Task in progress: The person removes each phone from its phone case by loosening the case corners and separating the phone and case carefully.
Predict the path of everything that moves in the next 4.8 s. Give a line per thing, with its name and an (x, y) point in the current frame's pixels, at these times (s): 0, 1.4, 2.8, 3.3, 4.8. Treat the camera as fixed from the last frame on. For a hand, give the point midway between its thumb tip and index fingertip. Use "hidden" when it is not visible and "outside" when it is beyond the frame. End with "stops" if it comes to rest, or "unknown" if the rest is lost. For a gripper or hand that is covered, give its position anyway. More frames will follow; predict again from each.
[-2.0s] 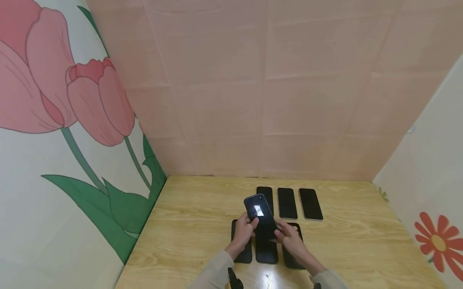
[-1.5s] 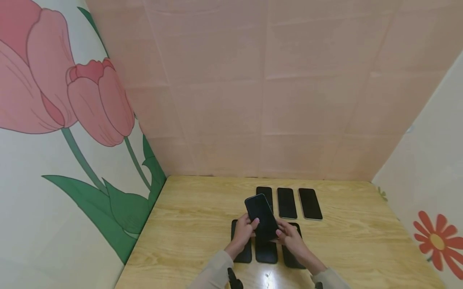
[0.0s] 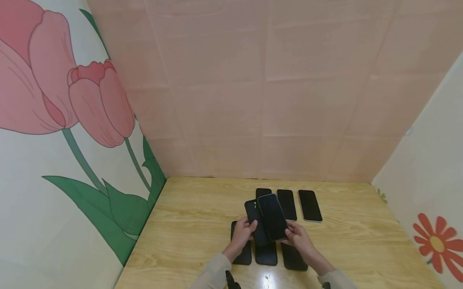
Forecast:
black-screen smartphone: (273, 217) (295, 212) (308, 208) (316, 207) (334, 208)
right hand: (293, 226) (314, 222) (328, 219) (336, 218) (355, 215)

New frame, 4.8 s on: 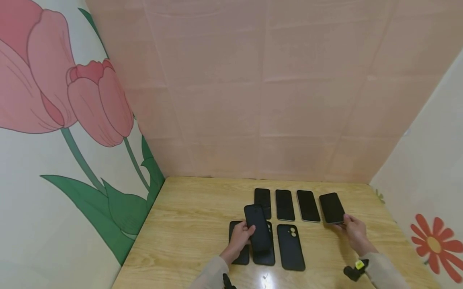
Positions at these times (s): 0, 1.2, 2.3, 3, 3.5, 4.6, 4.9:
black phone case: (258, 228) (258, 229) (259, 230) (258, 230) (258, 230) (270, 233) (278, 234)
left hand: (264, 227) (264, 227) (265, 227) (265, 227) (265, 228) (277, 230) (284, 231)
right hand: (353, 215) (358, 221) (359, 218) (357, 216) (359, 217) (344, 219) (343, 220)

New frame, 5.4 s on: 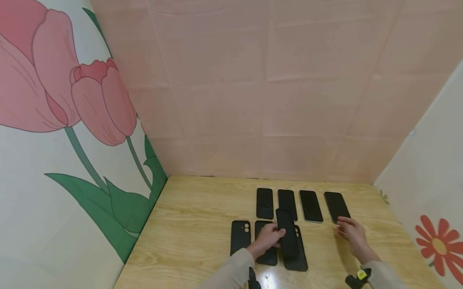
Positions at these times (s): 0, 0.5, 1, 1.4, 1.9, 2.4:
black phone case: (287, 233) (298, 241) (306, 247) (310, 251) (316, 255) (318, 252)
left hand: (294, 232) (301, 232) (308, 238) (312, 243) (317, 251) (319, 248)

